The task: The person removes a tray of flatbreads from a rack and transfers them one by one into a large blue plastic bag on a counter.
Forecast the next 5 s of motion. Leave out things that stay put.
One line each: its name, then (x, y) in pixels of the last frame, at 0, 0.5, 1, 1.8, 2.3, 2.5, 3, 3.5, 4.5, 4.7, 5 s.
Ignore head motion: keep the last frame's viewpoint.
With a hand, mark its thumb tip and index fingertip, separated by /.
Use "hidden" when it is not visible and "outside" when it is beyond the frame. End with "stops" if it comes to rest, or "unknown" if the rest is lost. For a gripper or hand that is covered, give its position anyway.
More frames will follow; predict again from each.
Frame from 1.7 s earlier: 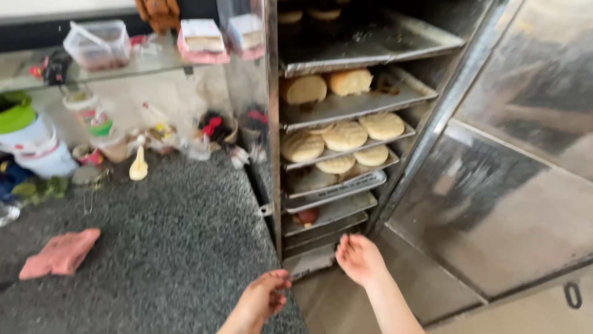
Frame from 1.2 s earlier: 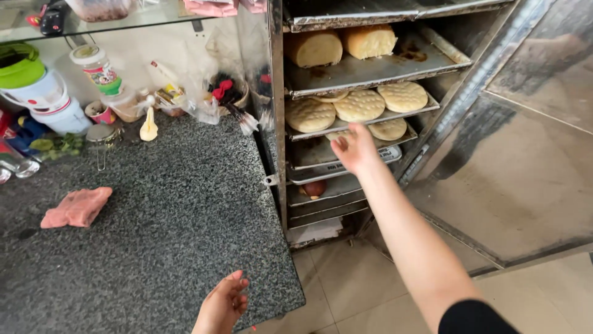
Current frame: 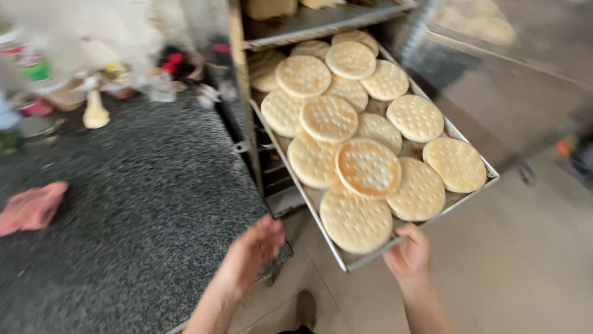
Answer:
metal tray of flatbreads: (366, 144) (415, 287) (303, 293) (182, 221) (156, 235) stops
pale plastic storage bin: hidden (147, 326) (147, 326) (147, 326) (147, 326) (147, 326) (177, 297) (198, 290) (213, 297) stops
round flatbread with browned underside: (368, 168) outside outside (203, 250) (163, 223) stops
round golden flatbread: (329, 119) (382, 268) (284, 303) (173, 217) (138, 194) stops
round pale flatbread: (303, 76) (340, 228) (208, 309) (117, 216) hidden hidden hidden hidden hidden hidden hidden
round pale flatbread: (351, 59) (404, 180) (266, 222) (188, 163) hidden hidden hidden hidden hidden hidden hidden
left hand: (262, 226)/(271, 218) (302, 279)/(310, 272) outside outside outside outside outside outside outside outside outside
right hand: (400, 228)/(391, 207) outside outside (236, 283)/(221, 268) (219, 303)/(216, 294) (203, 291)/(198, 289) (200, 256)/(200, 258) (208, 277)/(210, 275) outside outside/(152, 329) outside/(158, 321)

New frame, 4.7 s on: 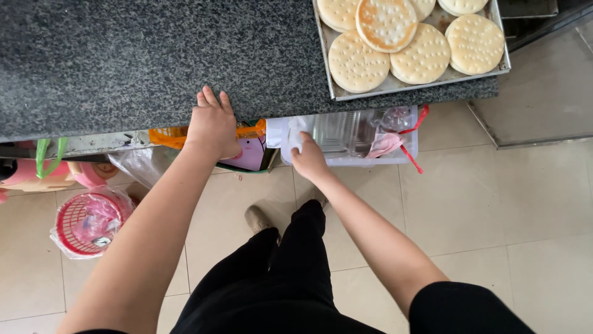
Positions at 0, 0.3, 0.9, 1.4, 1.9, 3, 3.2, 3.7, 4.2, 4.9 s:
crumpled clear plastic bag: (298, 130) (310, 133) (304, 133) (330, 156) (392, 154) (351, 120) (332, 124) (329, 127) (298, 149) (301, 136)
blue plastic bag: hidden hidden (308, 143) (308, 143) (308, 143) (307, 141) (307, 141) (231, 175) (6, 237) outside
left hand: (228, 142)/(219, 92) (229, 138)/(222, 92) (227, 137)/(222, 91) (227, 135)/(221, 92) (288, 174)/(296, 159) (304, 145)/(302, 137) (290, 153)/(288, 151) (166, 181)/(185, 175) outside outside
right hand: (293, 148)/(302, 137) (302, 159)/(324, 131) (285, 153)/(298, 144) (352, 158)/(352, 149) (403, 171)/(415, 162) (348, 156)/(348, 146) (327, 148)/(329, 134) (323, 144)/(326, 133) (313, 149)/(317, 148) (310, 149)/(320, 147)

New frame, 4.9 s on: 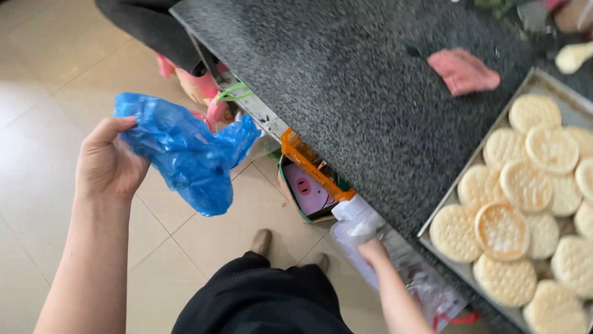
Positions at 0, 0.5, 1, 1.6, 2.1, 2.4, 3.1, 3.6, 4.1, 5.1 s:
crumpled clear plastic bag: (363, 230) (352, 225) (352, 225) hidden hidden hidden hidden hidden hidden hidden
blue plastic bag: (185, 150) (198, 180) (200, 165) outside (192, 199) outside (144, 59) (376, 107) (446, 107) (395, 127)
left hand: (129, 118)/(136, 104) (151, 150)/(164, 146) (223, 264)/(197, 267) outside (100, 241)/(101, 231) outside (76, 144)/(78, 126) (275, 31)/(290, 44) (364, 65)/outside (310, 42)/(319, 52)
right hand: (359, 244)/(366, 250) (248, 197)/(234, 186) (241, 99)/(245, 71) outside (211, 129)/(196, 114) (189, 94)/(176, 70) (274, 86)/(268, 57) (509, 96)/(519, 33) (509, 134)/(544, 79) (535, 164)/(510, 155)

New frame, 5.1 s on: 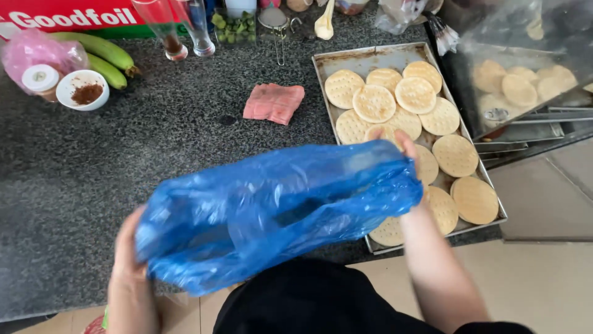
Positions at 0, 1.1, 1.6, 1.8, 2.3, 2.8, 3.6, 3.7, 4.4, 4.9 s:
blue plastic bag: (278, 213) (269, 172) (256, 194) (260, 208) (258, 180) (260, 178) (257, 191) (254, 195) (266, 199) (266, 209)
left hand: (136, 214)/(155, 207) (166, 199)/(185, 190) (119, 213)/(143, 201) (144, 226)/(124, 226) (268, 245)/(271, 230) (249, 216)/(255, 211) (218, 223)/(206, 186) (208, 225)/(198, 190) (283, 263)/(300, 251) (253, 257)/(239, 195)
right hand: (388, 137)/(369, 138) (366, 169)/(357, 159) (373, 151)/(382, 148) (367, 150)/(370, 144) (286, 217)/(262, 191) (280, 184)/(250, 166) (320, 203)/(294, 161) (332, 200)/(304, 161) (261, 174)/(249, 155) (301, 233)/(273, 189)

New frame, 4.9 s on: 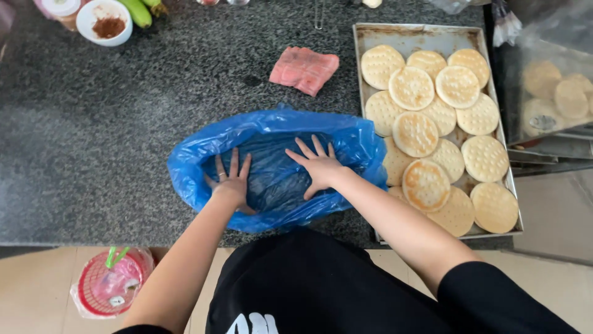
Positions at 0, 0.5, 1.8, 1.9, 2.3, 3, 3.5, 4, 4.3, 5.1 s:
blue plastic bag: (276, 170) (280, 165) (280, 165) (280, 165) (280, 165) (280, 165) (280, 165) (280, 165) (280, 165) (282, 160)
round flatbread with browned underside: (426, 185) (426, 185) (424, 171) (418, 173) (460, 109) (420, 123) (421, 125) (378, 174) (311, 176) (314, 142)
left hand: (257, 215)/(250, 152) (294, 155)/(307, 150) (383, 158)/(398, 159) (365, 150)/(379, 150) (339, 150)/(350, 146) (352, 151)/(364, 146) (349, 155)/(360, 151) (371, 168)/(363, 160) (300, 174)/(297, 169) (305, 129)/(291, 124)
right hand: (309, 199)/(285, 151) (345, 160)/(319, 156) (433, 167)/(461, 157) (435, 166)/(452, 157) (451, 129)/(457, 115) (393, 143)/(437, 102) (397, 146)/(432, 104) (360, 206)/(393, 138) (352, 170)/(377, 127) (369, 142)/(371, 125)

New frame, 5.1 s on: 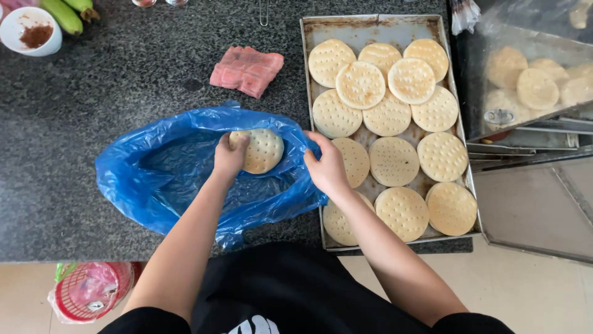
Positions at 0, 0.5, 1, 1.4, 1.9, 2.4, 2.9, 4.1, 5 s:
blue plastic bag: (215, 173) (224, 160) (221, 160) (221, 160) (221, 160) (221, 160) (220, 159) (219, 175) (201, 172)
round flatbread with browned underside: (258, 150) (262, 145) (251, 144) (255, 138) stops
round pale flatbread: (360, 84) (360, 84) (357, 82) (385, 60) (408, 77) (405, 74) (240, 171) (266, 195) (256, 193)
left hand: (248, 137)/(237, 132) (251, 138)/(230, 130) (262, 170)/(220, 135) (246, 161)/(213, 137) (234, 159)/(221, 144) (242, 166)/(230, 152) (257, 214)/(261, 200) (247, 218)/(245, 207) (227, 202)/(225, 177)
right hand: (306, 150)/(307, 132) (306, 141)/(313, 125) (329, 110)/(358, 68) (379, 68)/(382, 65) (425, 74)/(425, 80) (408, 70)/(424, 63) (262, 158)/(255, 150) (236, 178)/(237, 147) (300, 170)/(301, 160)

